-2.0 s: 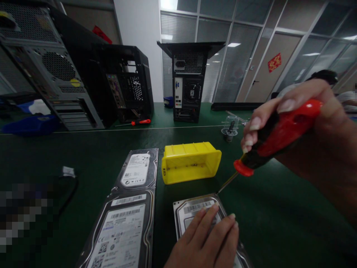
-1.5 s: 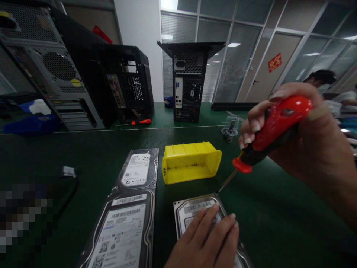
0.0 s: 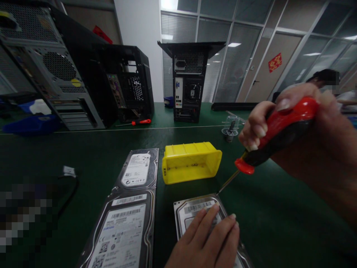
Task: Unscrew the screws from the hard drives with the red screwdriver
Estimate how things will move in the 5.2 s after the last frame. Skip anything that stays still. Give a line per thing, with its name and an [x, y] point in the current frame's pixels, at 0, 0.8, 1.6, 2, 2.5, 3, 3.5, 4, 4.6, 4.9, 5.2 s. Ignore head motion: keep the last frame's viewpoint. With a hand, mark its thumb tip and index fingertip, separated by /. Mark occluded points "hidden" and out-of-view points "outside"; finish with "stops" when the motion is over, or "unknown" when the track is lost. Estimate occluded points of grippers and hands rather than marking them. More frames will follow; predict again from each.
right hand: [327, 98]/[284, 114] [316, 104]/[288, 103] [332, 104]/[284, 115] [341, 112]/[291, 118] [305, 112]/[289, 109] [332, 99]/[296, 112] [317, 101]/[273, 101] [335, 104]/[295, 112] [319, 107]/[293, 111] [323, 96]/[287, 112] [317, 101]/[281, 107]

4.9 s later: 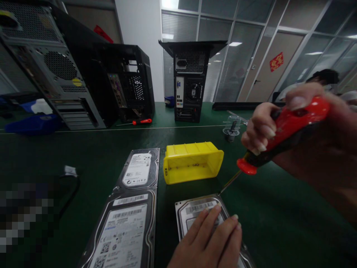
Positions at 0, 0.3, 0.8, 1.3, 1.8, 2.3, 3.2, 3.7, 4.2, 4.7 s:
right hand: [333, 95]/[294, 112] [327, 101]/[288, 106] [335, 112]/[296, 111] [341, 99]/[302, 114] [336, 103]/[290, 111] [349, 106]/[291, 111] unknown

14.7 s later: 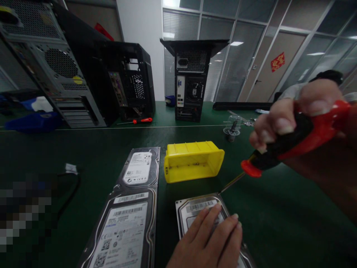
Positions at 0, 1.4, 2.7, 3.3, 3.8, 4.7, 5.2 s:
red and black screwdriver: [285, 142] [288, 146] [295, 147] [282, 138] [296, 130] [246, 172] [244, 171]

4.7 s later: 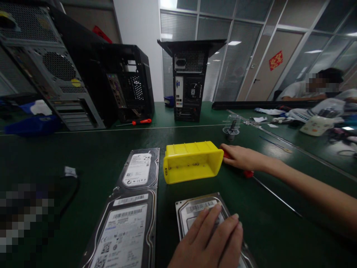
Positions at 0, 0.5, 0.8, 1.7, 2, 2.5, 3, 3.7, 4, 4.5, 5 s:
red and black screwdriver: [245, 171] [244, 171] [238, 167] stops
right hand: [222, 159]/[221, 153] [220, 157]/[219, 149] [220, 150]/[220, 142] [184, 174]/[184, 165] [183, 173]/[184, 164] [185, 176]/[187, 168] [186, 175]/[188, 166] [189, 178]/[190, 169] [189, 177]/[189, 170] [183, 193]/[177, 192] [179, 204]/[177, 202]

